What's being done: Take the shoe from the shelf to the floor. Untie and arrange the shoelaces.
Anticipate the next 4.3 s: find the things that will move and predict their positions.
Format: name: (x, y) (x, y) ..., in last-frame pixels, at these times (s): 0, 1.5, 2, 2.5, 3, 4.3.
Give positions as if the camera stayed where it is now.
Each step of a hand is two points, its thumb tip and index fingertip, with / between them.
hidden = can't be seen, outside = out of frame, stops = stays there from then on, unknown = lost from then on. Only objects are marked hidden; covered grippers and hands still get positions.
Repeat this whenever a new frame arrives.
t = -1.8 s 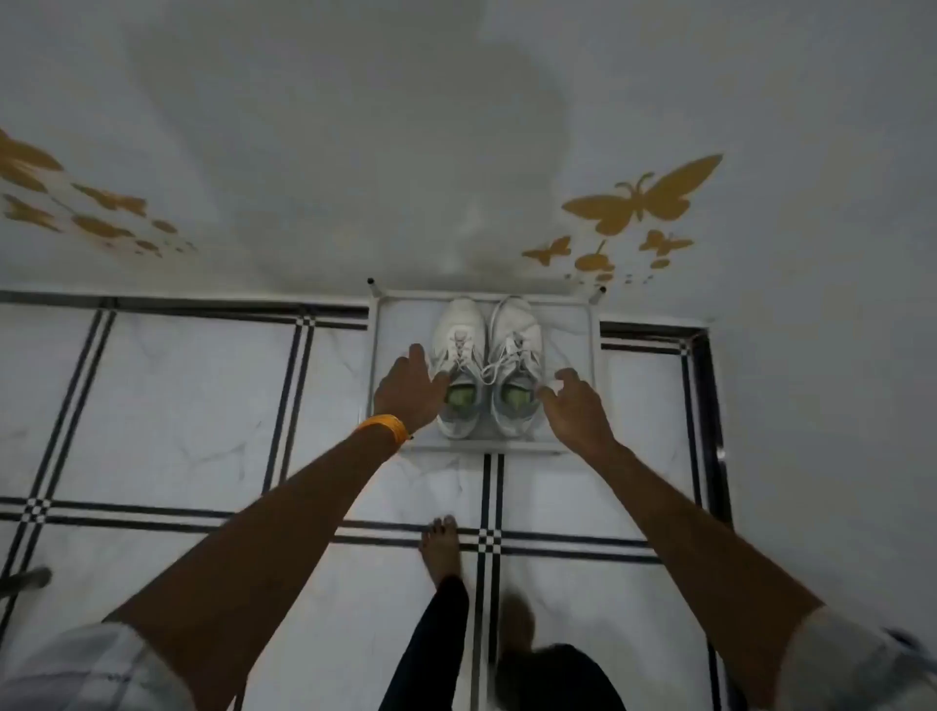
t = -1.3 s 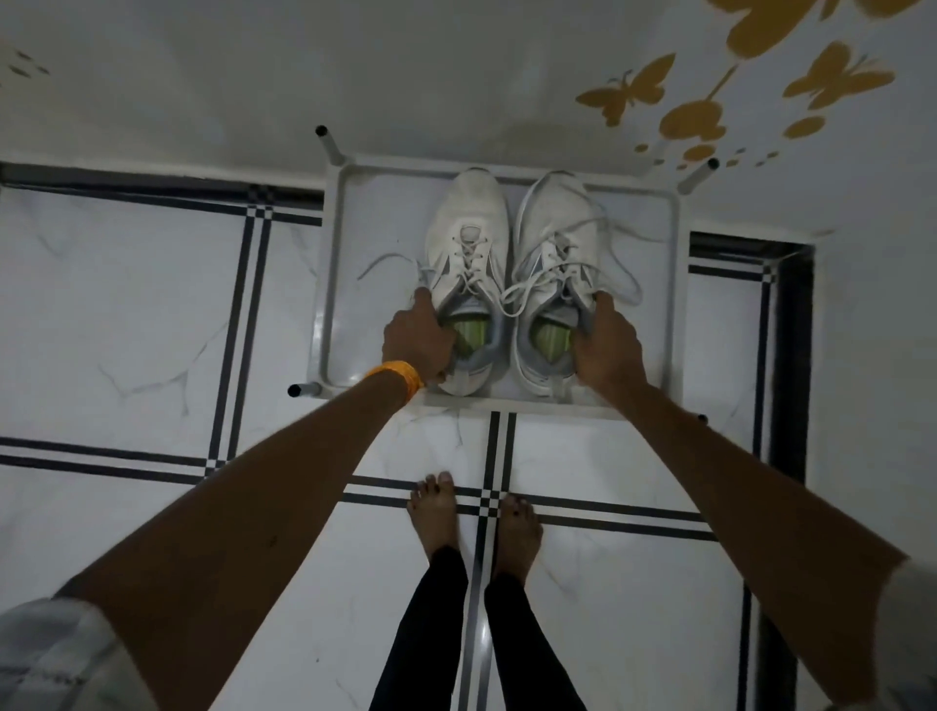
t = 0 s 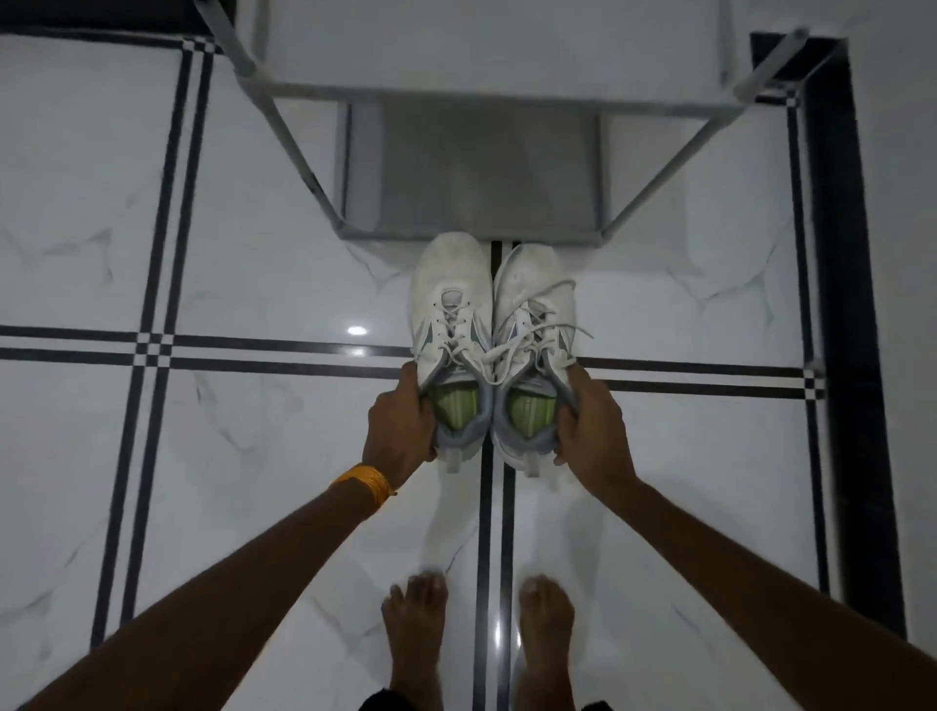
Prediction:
white sneaker with green insole: (452, 343) (462, 392) (464, 395) (461, 401) (466, 432) (467, 433)
white sneaker with green insole: (533, 353) (523, 391) stops
left hand: (431, 384)/(425, 365) (440, 371)/(442, 373) (461, 389)/(442, 394) (456, 367)/(427, 387) (487, 390)/(463, 391) (491, 344)/(484, 338)
right hand: (564, 399)/(563, 361) (488, 379)/(485, 385) (470, 390)/(490, 391) (481, 384)/(511, 399) (499, 351)/(512, 370) (534, 289)/(517, 308)

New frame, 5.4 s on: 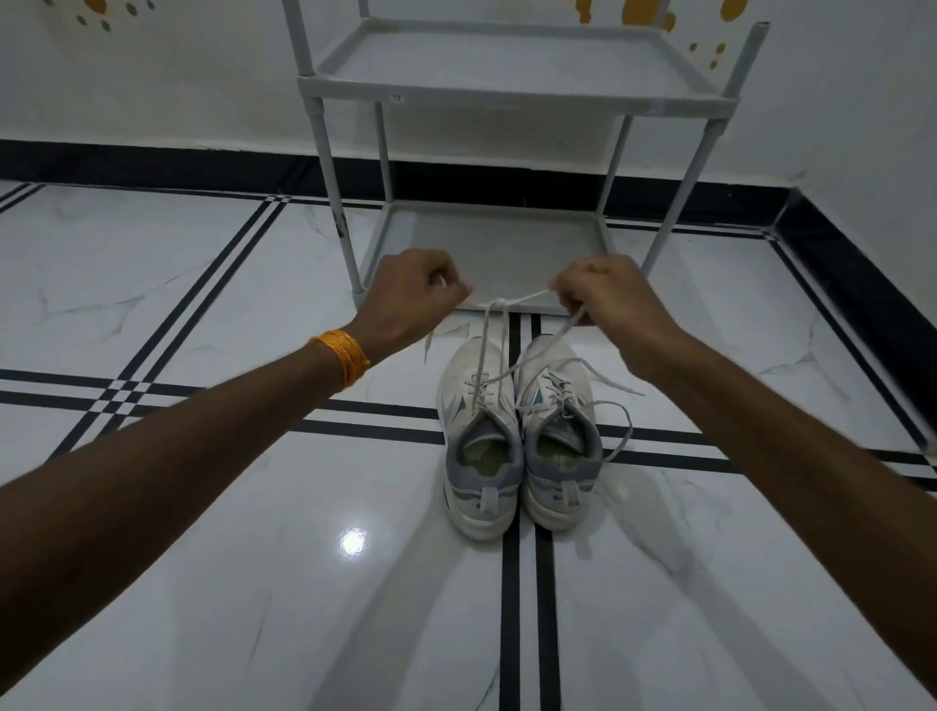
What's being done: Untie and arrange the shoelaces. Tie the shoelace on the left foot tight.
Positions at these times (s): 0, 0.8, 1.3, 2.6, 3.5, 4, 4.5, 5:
left hand: (472, 277)/(459, 290) (465, 410)/(461, 411) (432, 415)/(451, 406) (478, 380)/(483, 375) (488, 378)/(480, 384) (486, 385)/(487, 373) (482, 382)/(485, 393) (478, 382)/(488, 393)
right hand: (554, 277)/(562, 305) (514, 419)/(508, 418) (536, 429)/(533, 423) (493, 384)/(487, 376) (486, 398)/(486, 373) (495, 385)/(491, 391) (494, 385)/(497, 399) (488, 386)/(493, 378)

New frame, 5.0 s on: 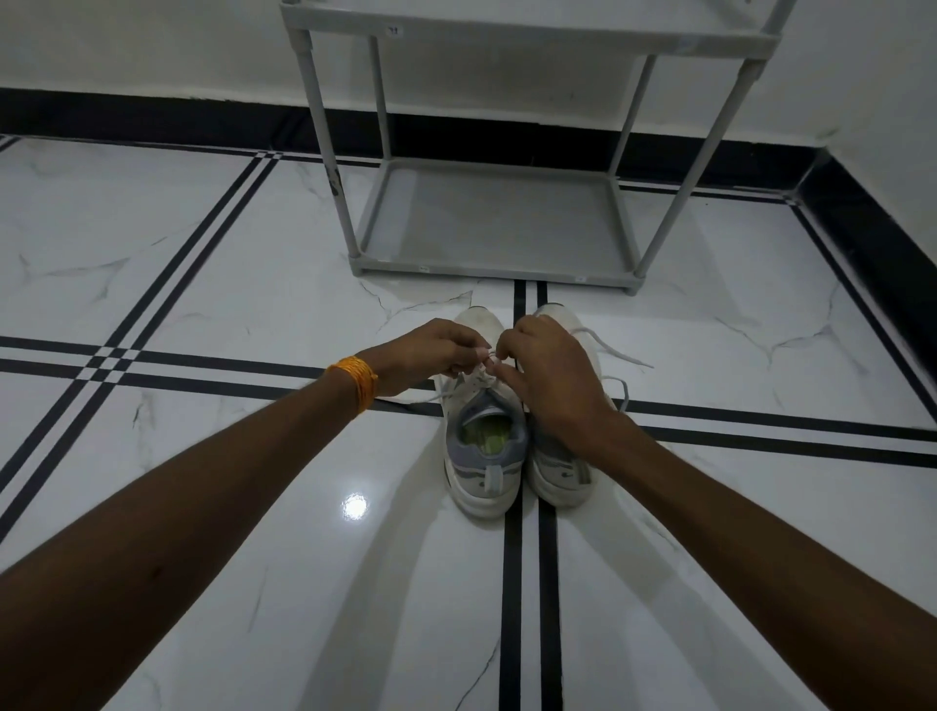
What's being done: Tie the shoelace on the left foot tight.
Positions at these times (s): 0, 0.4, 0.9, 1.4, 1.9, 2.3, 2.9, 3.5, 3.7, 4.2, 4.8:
white sneaker with green insole: (483, 412) (480, 410) (481, 410) (480, 405) (481, 405) (483, 405) (477, 410) (474, 418) (472, 419) (456, 413) (432, 409)
left hand: (482, 353)/(492, 365) (453, 354)/(468, 343) (447, 367)/(432, 372) (408, 397)/(416, 373) (401, 389)/(408, 374) (428, 351)/(438, 327) (475, 403)/(475, 373) (461, 398)/(457, 386) (431, 414)/(442, 386) (409, 404)/(422, 385) (519, 351)/(533, 342)
right hand: (492, 358)/(498, 349) (526, 371)/(538, 377) (541, 374)/(554, 393) (559, 382)/(556, 374) (560, 397)/(551, 377) (533, 345)/(556, 347) (525, 406)/(516, 400) (513, 419)/(507, 397) (517, 415)/(513, 398) (500, 414)/(496, 399) (594, 375)/(595, 371)

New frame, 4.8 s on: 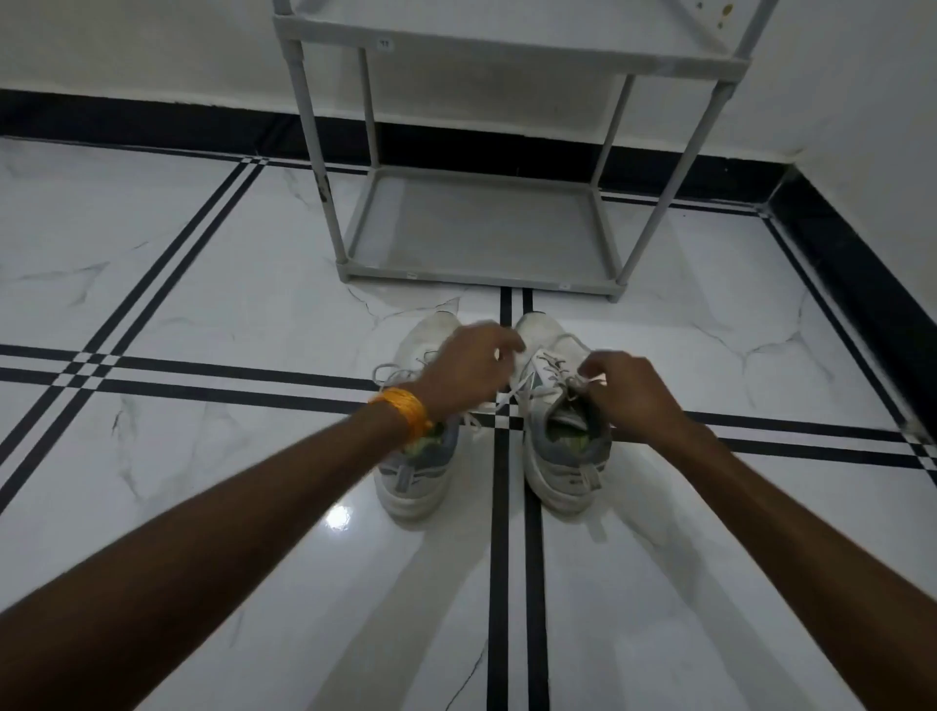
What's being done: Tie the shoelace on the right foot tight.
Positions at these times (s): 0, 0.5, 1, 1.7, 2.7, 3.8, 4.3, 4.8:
white sneaker with green insole: (561, 410) (561, 410) (565, 413) (565, 417) (560, 427) (573, 436) stops
left hand: (508, 355)/(521, 347) (543, 375)/(539, 387) (562, 388)/(540, 397) (551, 388)/(541, 388) (563, 356)/(521, 369) (626, 328)/(597, 345) (603, 327)/(604, 326) (611, 315)/(591, 285)
right hand: (581, 379)/(581, 375) (605, 392)/(601, 398) (591, 379)/(603, 414) (586, 394)/(590, 392) (597, 372)/(612, 391) (618, 328)/(596, 301) (640, 260)/(658, 280) (653, 251)/(644, 248)

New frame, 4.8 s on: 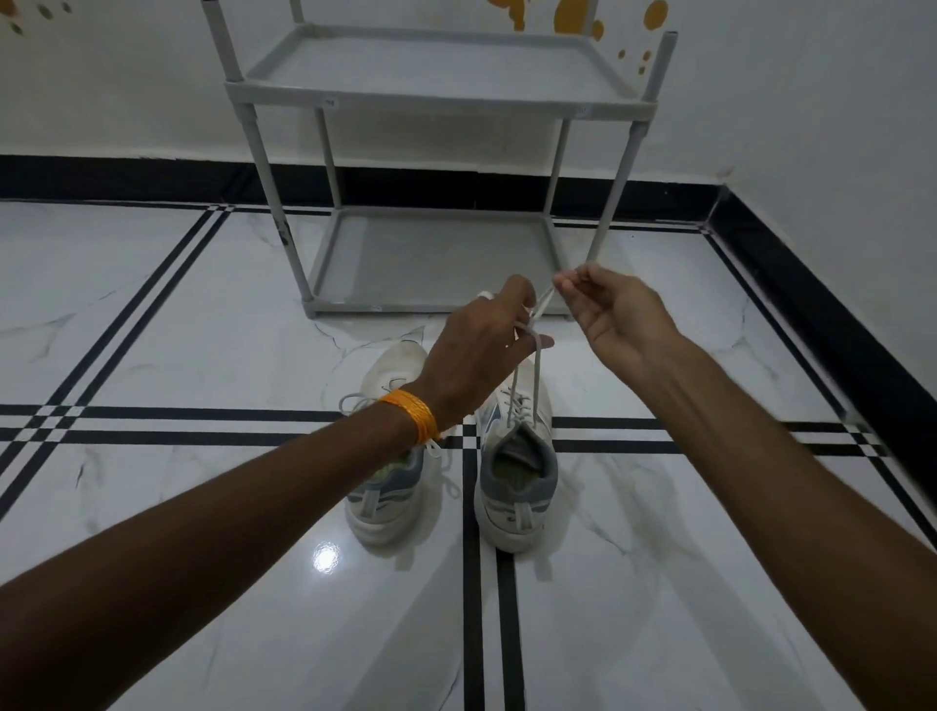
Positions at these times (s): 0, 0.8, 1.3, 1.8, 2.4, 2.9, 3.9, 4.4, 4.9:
left hand: (548, 334)/(527, 308) (504, 342)/(498, 346) (442, 391)/(442, 386) (491, 420)/(492, 422) (452, 428)/(460, 427) (491, 376)/(491, 403) (512, 400)/(491, 383) (513, 395)/(500, 394) (509, 406)/(500, 400)
right hand: (581, 274)/(572, 272) (569, 347)/(584, 353) (598, 443)/(608, 434) (537, 423)/(542, 421) (554, 437)/(547, 425) (535, 370)/(521, 385) (507, 409)/(504, 395) (517, 404)/(525, 381) (502, 415)/(505, 402)

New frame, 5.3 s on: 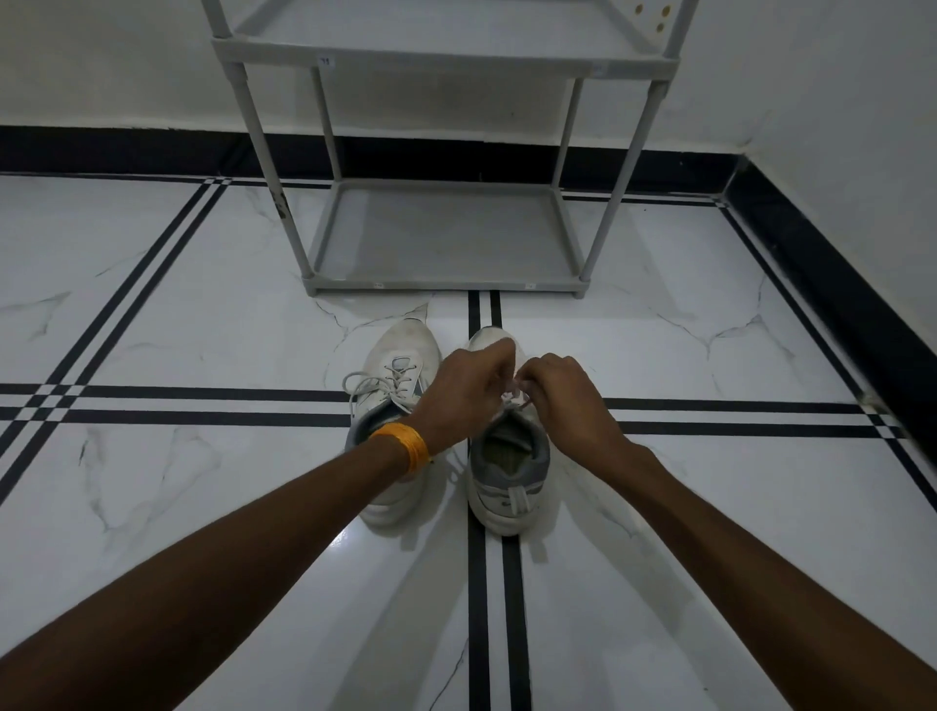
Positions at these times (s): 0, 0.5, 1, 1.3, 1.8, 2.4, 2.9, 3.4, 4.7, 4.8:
left hand: (505, 382)/(507, 372) (512, 381)/(517, 381) (504, 378)/(491, 369) (461, 390)/(454, 377) (437, 405)/(447, 400) (481, 394)/(490, 371) (489, 414)/(494, 402) (476, 409)/(477, 402) (368, 431)/(352, 409) (375, 423)/(366, 410)
right hand: (523, 384)/(518, 381) (523, 373)/(529, 380) (523, 376)/(532, 389) (567, 393)/(576, 409) (591, 433)/(592, 445) (552, 397)/(557, 358) (533, 434)/(542, 429) (543, 424)/(540, 412) (530, 429)/(535, 420) (524, 421)/(525, 416)

